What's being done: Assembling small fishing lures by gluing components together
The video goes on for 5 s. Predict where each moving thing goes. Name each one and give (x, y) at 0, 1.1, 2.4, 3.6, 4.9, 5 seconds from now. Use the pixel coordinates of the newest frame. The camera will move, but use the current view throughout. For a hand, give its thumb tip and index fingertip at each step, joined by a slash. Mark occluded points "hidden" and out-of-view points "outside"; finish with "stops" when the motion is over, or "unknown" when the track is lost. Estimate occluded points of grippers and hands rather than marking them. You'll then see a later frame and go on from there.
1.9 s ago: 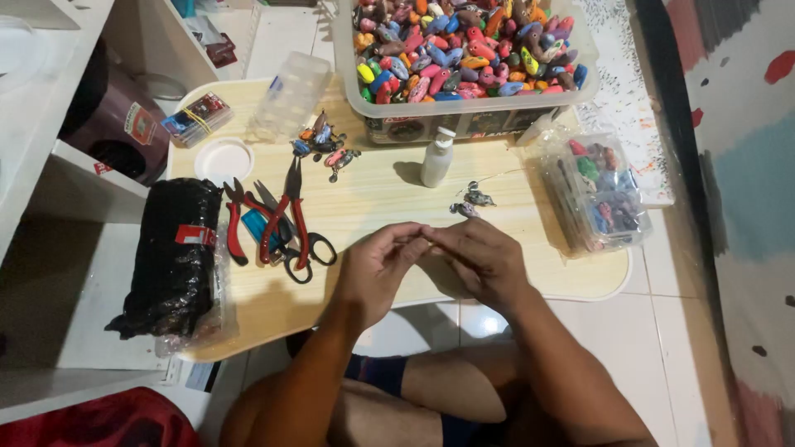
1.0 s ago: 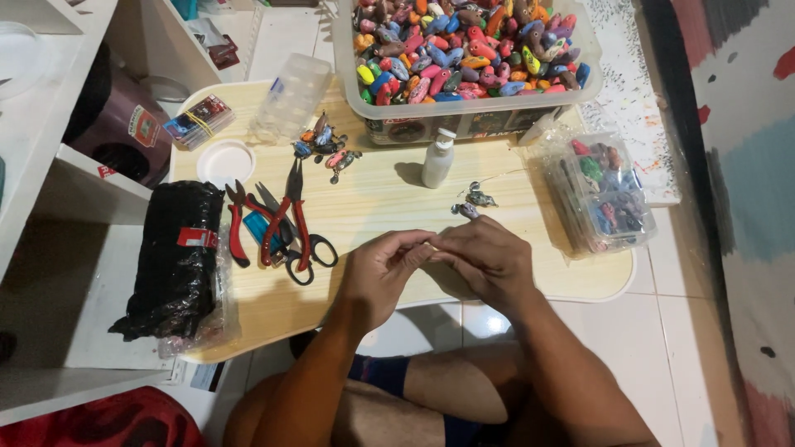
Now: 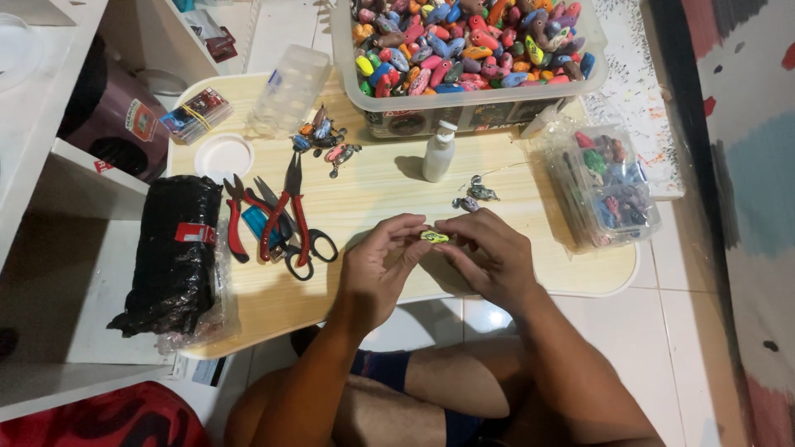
left hand: (426, 242)/(423, 217) (425, 243)/(417, 216) (431, 245)/(421, 219) (420, 240)/(431, 245) (428, 247)/(432, 235) (431, 247)/(434, 237)
right hand: (439, 245)/(440, 225) (437, 247)/(438, 222) (440, 249)/(437, 232) (447, 249)/(430, 249) (446, 244)/(439, 226) (446, 243)/(441, 233)

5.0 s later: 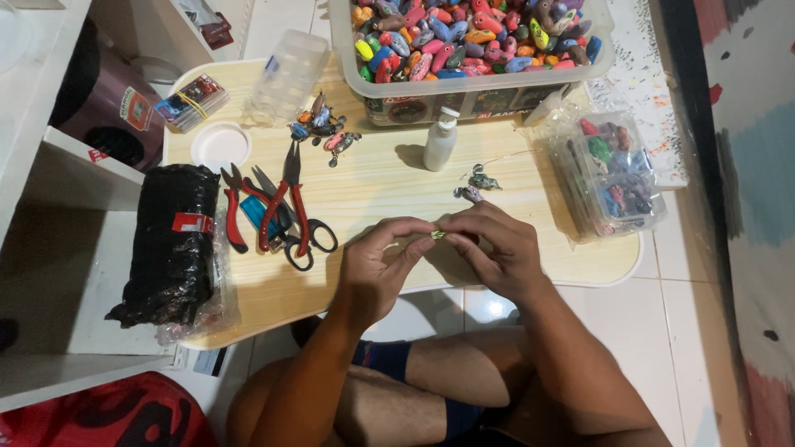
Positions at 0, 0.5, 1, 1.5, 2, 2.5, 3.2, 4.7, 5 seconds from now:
yellow patterned fishing lure: (437, 235) (439, 233) (441, 229) (440, 227) (489, 178) (474, 182) (467, 184) stops
dark green fishing lure: (343, 144) (343, 144) (343, 144) (343, 144) (343, 144) (343, 144) hidden (391, 152) (397, 152)
small white pump bottle: (440, 142) (440, 142) (440, 142) (440, 142) (440, 142) (440, 142) (440, 142) (452, 144) (463, 146)
left hand: (431, 239)/(435, 229) (430, 239)/(432, 228) (431, 238)/(435, 223) (434, 237)/(431, 221) (404, 224)/(393, 194) (359, 186)/(338, 147) (359, 146)/(353, 133) (395, 151)/(397, 132) (398, 153)/(401, 137)
right hand: (447, 235)/(441, 224) (448, 235)/(443, 226) (448, 236)/(453, 223) (449, 235)/(452, 224) (502, 186)/(501, 175) (496, 190)/(496, 183) (511, 178)/(514, 167) (489, 118)/(495, 97) (500, 116)/(495, 100)

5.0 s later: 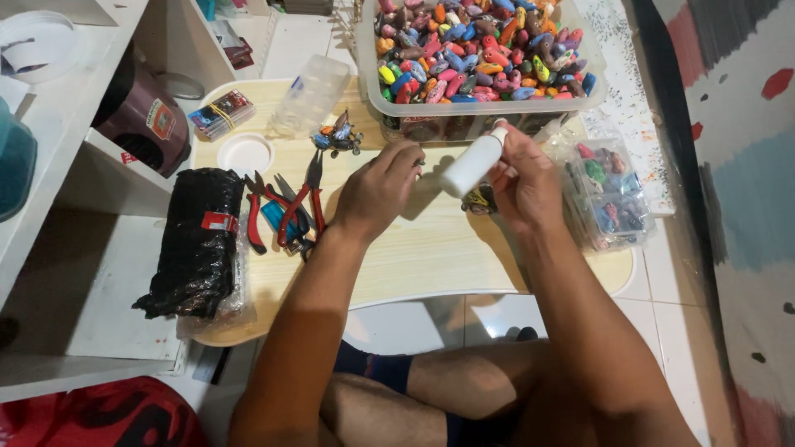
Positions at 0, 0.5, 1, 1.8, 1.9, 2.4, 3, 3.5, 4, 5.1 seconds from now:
dark green fishing lure: (420, 163) (416, 164) (414, 160) (407, 148) (408, 148) (414, 154) (418, 156) (420, 153) (440, 206) (445, 208)
small white pump bottle: (473, 164) (463, 158) (483, 152) (469, 152) (468, 152) (468, 158) (464, 151) (464, 145) (469, 139) (469, 139)
left hand: (415, 166)/(420, 152) (413, 170)/(415, 154) (421, 166)/(419, 147) (413, 154)/(406, 136) (415, 156)/(405, 138) (420, 161)/(412, 142) (422, 164)/(415, 143) (425, 166)/(414, 144) (440, 224)/(437, 202) (436, 225)/(443, 208)
right hand: (510, 138)/(504, 124) (506, 139)/(509, 121) (517, 146)/(514, 123) (488, 145)/(489, 129) (482, 147)/(485, 133) (470, 144)/(475, 126) (469, 140)/(478, 124) (467, 137)/(472, 127) (451, 223)/(443, 200) (452, 227)/(448, 219)

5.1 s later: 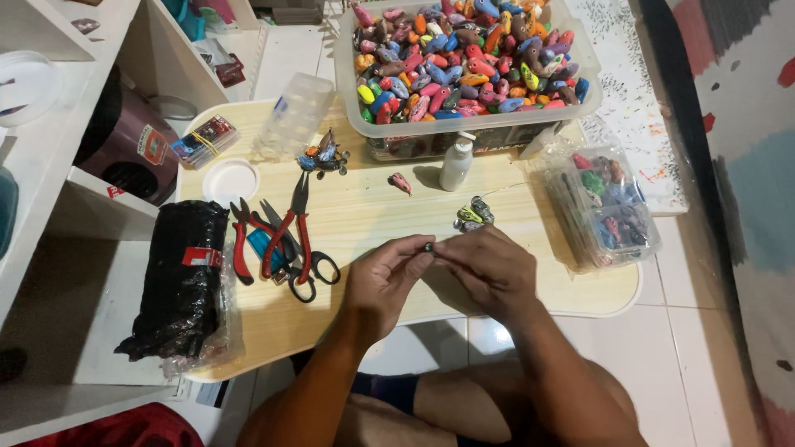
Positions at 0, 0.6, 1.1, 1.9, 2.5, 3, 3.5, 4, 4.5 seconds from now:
left hand: (425, 257)/(432, 238) (424, 255)/(428, 237) (426, 255)/(429, 238) (432, 259)/(434, 247) (426, 255)/(436, 245) (418, 255)/(431, 256) (427, 256)/(419, 229) (431, 262)/(418, 227) (428, 260)/(413, 226)
right hand: (442, 258)/(437, 251) (443, 256)/(443, 227) (451, 245)/(456, 221) (439, 265)/(438, 246) (437, 258)/(427, 248) (442, 253)/(434, 243) (440, 255)/(444, 240) (440, 260)/(451, 251) (439, 258)/(435, 248)

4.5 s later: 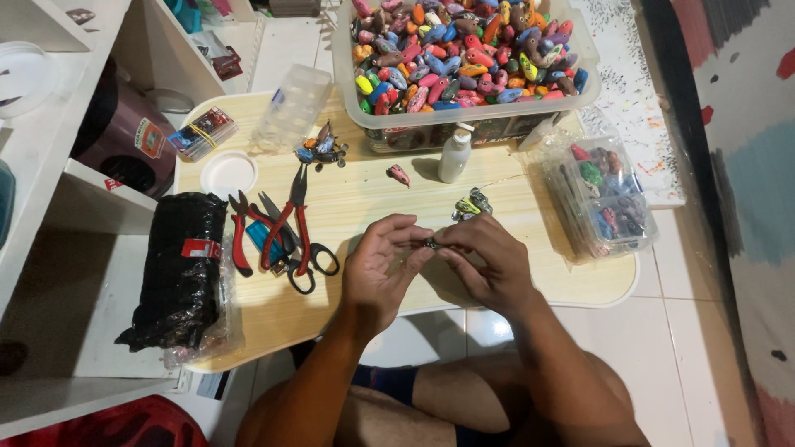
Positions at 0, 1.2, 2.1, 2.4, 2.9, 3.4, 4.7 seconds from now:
dark green fishing lure: (431, 242) (430, 238) (437, 240) (440, 239) (438, 241) (490, 199) (481, 197)
left hand: (429, 251)/(414, 217) (422, 243)/(408, 217) (430, 248)/(431, 227) (430, 247)/(433, 230) (432, 250)/(433, 235) (423, 238)/(425, 224) (439, 256)/(424, 211)
right hand: (440, 249)/(436, 238) (438, 254)/(458, 243) (442, 247)/(438, 231) (443, 247)/(446, 230) (442, 246)/(444, 234) (503, 204)/(499, 193) (435, 259)/(423, 238)

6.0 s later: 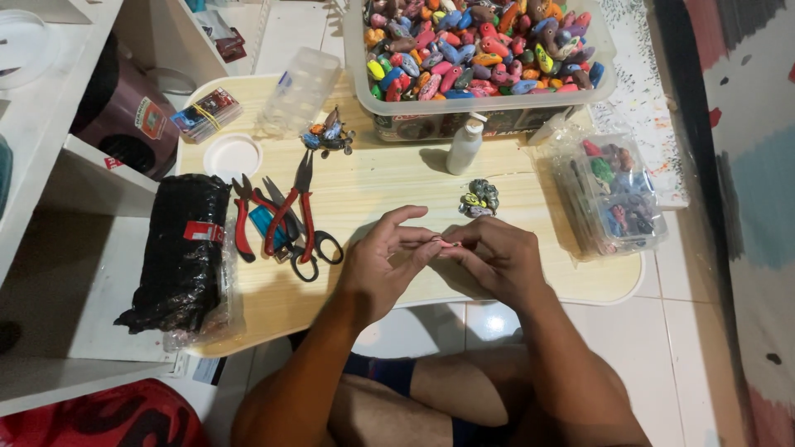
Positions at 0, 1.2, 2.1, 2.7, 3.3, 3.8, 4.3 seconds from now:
left hand: (433, 245)/(423, 211) (435, 246)/(425, 210) (429, 248)/(442, 244) (422, 242)/(430, 240) (431, 245)/(437, 230) stops

